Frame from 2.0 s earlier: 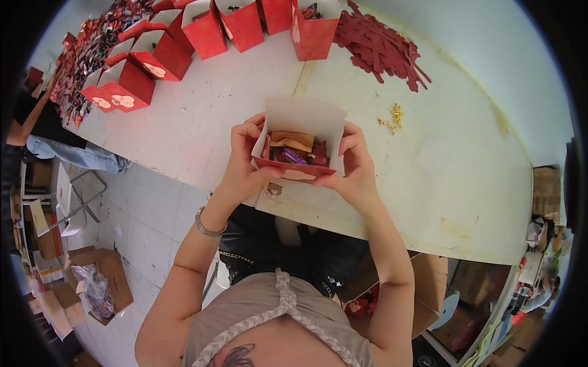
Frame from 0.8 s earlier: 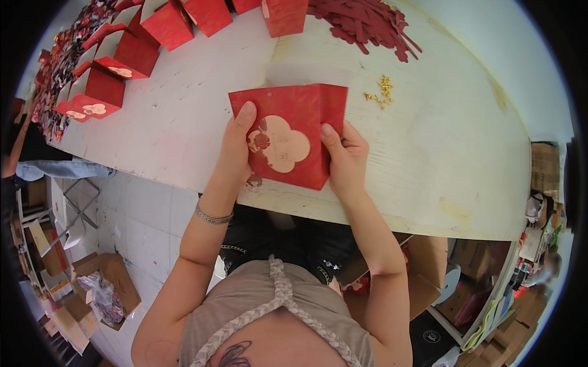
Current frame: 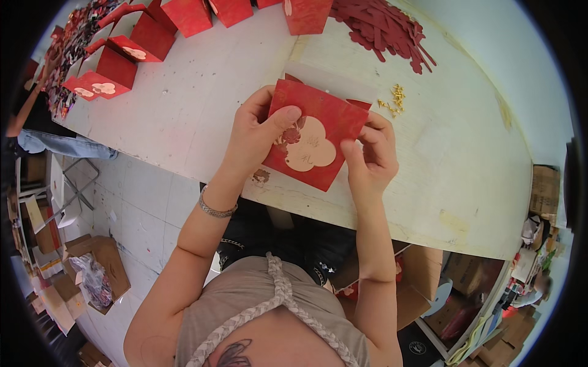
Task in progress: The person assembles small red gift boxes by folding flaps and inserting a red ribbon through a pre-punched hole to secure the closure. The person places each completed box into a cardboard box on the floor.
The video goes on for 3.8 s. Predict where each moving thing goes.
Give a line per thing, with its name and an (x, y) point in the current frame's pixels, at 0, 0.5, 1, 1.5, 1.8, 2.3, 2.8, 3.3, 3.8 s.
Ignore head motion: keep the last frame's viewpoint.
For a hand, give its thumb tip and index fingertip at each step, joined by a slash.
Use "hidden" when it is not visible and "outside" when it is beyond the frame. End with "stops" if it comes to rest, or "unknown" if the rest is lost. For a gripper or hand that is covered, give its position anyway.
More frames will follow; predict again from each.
red gift box: (312, 131) (316, 142) (316, 156) (315, 157) (311, 161) (304, 162) (310, 143) (303, 136) (298, 97)
left hand: (296, 104)/(296, 95) (293, 105)/(294, 98) (304, 116)/(309, 99) (317, 115)/(324, 109) (316, 116)/(318, 117) (297, 122)/(305, 111) (302, 111)/(301, 110) (305, 93)/(310, 84) (278, 75)/(286, 72)
right hand: (343, 133)/(353, 129) (346, 121)/(356, 106) (346, 128)/(348, 107) (348, 125)/(347, 115) (343, 126)/(339, 121) (339, 131)/(335, 130) (331, 120)/(333, 106) (336, 119)/(335, 109) (362, 64)/(357, 58)

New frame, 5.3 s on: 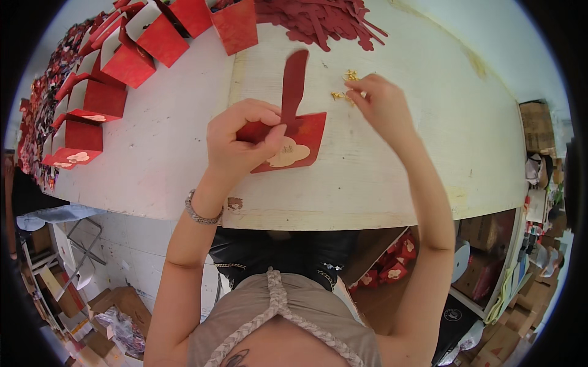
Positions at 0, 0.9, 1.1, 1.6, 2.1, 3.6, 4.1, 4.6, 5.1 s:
red gift box: (289, 142) (285, 137) (291, 133) (301, 138) (271, 161) (263, 152) (260, 152) (258, 155) (265, 160)
dark red ribbon strip: (293, 90) (254, 119) (281, 185) (281, 186) (283, 107) (247, 147) (248, 154) (250, 167) (252, 173)
small gold fastener: (350, 86) (278, 139) (276, 141) (273, 143) (269, 146) (268, 142) hidden hidden hidden
left hand: (278, 128)/(271, 121) (266, 132)/(267, 125) (268, 139)/(270, 133) (276, 154)/(268, 145) (252, 103)/(274, 90) (257, 126)/(252, 125) (251, 139)/(253, 129) (254, 162)/(259, 145) (259, 158)/(261, 146)
right hand: (349, 93)/(350, 87) (292, 160)/(284, 148) (294, 160)/(287, 147) (294, 159)/(291, 149) (280, 152)/(291, 145) (273, 159)/(284, 151) (274, 158)/(283, 150) (273, 163)/(280, 145) (272, 167)/(280, 149)

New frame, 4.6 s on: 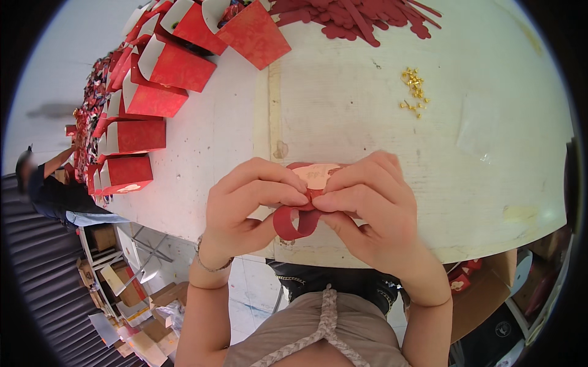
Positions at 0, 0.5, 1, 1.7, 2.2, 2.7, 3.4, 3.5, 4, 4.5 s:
red gift box: (314, 182) (322, 188) (334, 192) (338, 205) (441, 345) hidden hidden hidden hidden hidden
red gift box: (251, 33) (251, 33) (251, 33) (251, 33) (242, 50) (287, 205) (321, 202) (330, 200) (322, 204) (320, 231)
dark red ribbon strip: (294, 223) (297, 228) (307, 195) (347, 213) hidden hidden hidden hidden hidden hidden
left hand: (301, 210)/(303, 196) (306, 207)/(303, 201) (302, 198)/(285, 165) (317, 212)/(305, 205) (284, 80)/(252, 91) (257, 207)/(234, 143) (274, 192)/(279, 192) (284, 178)/(283, 189) (293, 172)/(284, 148) (285, 192)/(295, 190)
right hand: (323, 213)/(327, 199) (323, 215)/(328, 200) (323, 209)/(332, 201) (337, 213)/(336, 205) (428, 284)/(441, 245) (309, 240)/(328, 217) (345, 198)/(351, 191) (354, 187)/(359, 180) (329, 171)/(337, 153) (344, 189)/(336, 197)

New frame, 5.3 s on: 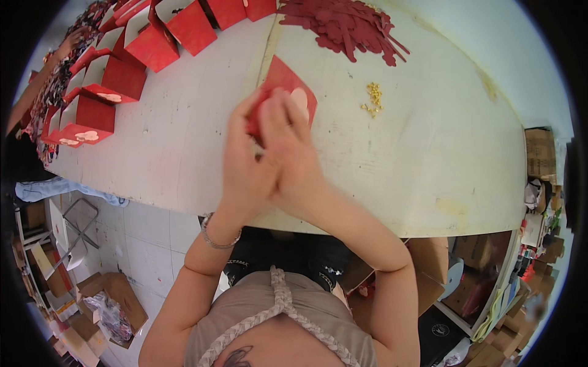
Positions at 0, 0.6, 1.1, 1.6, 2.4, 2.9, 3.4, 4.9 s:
red gift box: (287, 96) (311, 156) (309, 125) (300, 140) (294, 136) (305, 124) (313, 156) (299, 140)
dark red ribbon strip: hidden (376, 26) (267, 83) (288, 76) (294, 140) (325, 188) (318, 101) (264, 157)
left hand: (279, 120)/(264, 94) (294, 147)/(298, 143) (284, 132)/(292, 115) (279, 125)/(278, 108) (281, 137)/(284, 124) (296, 151)/(291, 140) (283, 150)/(288, 139) (273, 159)/(279, 143)
right hand: (268, 134)/(267, 111) (377, 28)/(374, 25) (309, 137)/(309, 116) (360, 107)/(364, 107) (299, 147)/(303, 138) (303, 157)/(308, 147) (292, 164)/(306, 152) (286, 180)/(302, 164)

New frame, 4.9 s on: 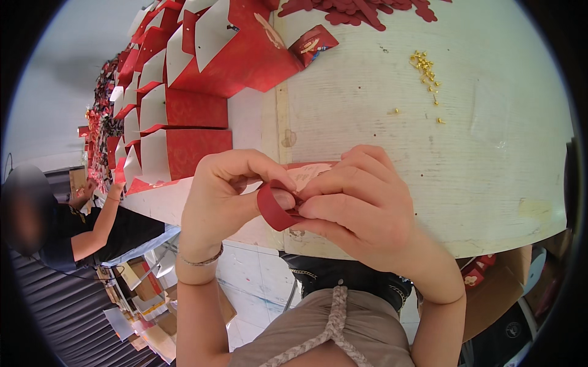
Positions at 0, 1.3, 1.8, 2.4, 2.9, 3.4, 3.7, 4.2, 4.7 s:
red gift box: (308, 181) (317, 179) (305, 184) (351, 209) (357, 201) (342, 208) (342, 209) (383, 279) (401, 261)
dark red ribbon strip: (274, 206) (283, 219) (305, 222) (332, 221) (345, 212) (347, 188) (353, 194) (406, 262) (419, 267)
left hand: (288, 203)/(290, 183) (279, 203)/(287, 186) (299, 218)/(296, 203) (310, 210)/(308, 208) (321, 208)/(316, 201) (329, 207)/(310, 192) (325, 212)/(311, 204) (369, 283)/(372, 254) (398, 260)/(384, 245)
right hand: (308, 224)/(318, 209) (316, 224)/(316, 206) (318, 220)/(322, 206) (341, 213)/(335, 196) (343, 200)/(345, 189) (350, 200)/(358, 190) (347, 204)/(359, 198) (403, 269)/(408, 267) (407, 261)/(410, 260)

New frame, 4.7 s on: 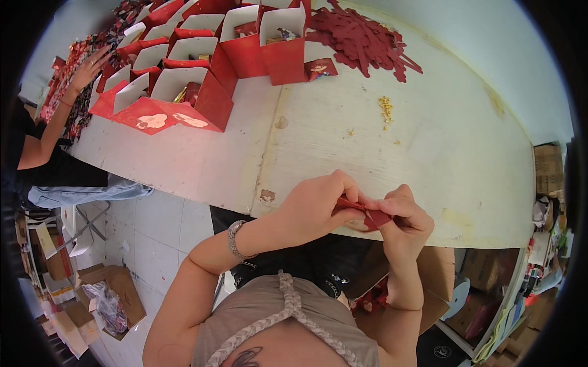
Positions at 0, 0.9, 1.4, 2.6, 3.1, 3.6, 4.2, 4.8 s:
red gift box: (362, 215) (399, 262) hidden hidden hidden hidden hidden hidden
red gift box: (284, 48) (284, 48) (284, 48) (316, 173) (313, 174) (308, 193) (311, 140) (296, 155)
red snack packet: (321, 69) (336, 60) outside hidden hidden hidden hidden hidden
left hand: (356, 221)/(349, 203) (331, 76)/(334, 70) (218, 35)/(217, 9) (301, 154)/(290, 149) (303, 145)/(305, 130) (299, 151)/(304, 152) (293, 139)/(286, 112) (286, 139)/(288, 134)
right hand: (367, 215)/(374, 204) (409, 269)/(422, 233) (378, 191)/(376, 166) (336, 161)/(346, 162) (342, 152)/(345, 142) (343, 163)/(335, 162) (322, 158)/(335, 137) (354, 39)/(360, 35)

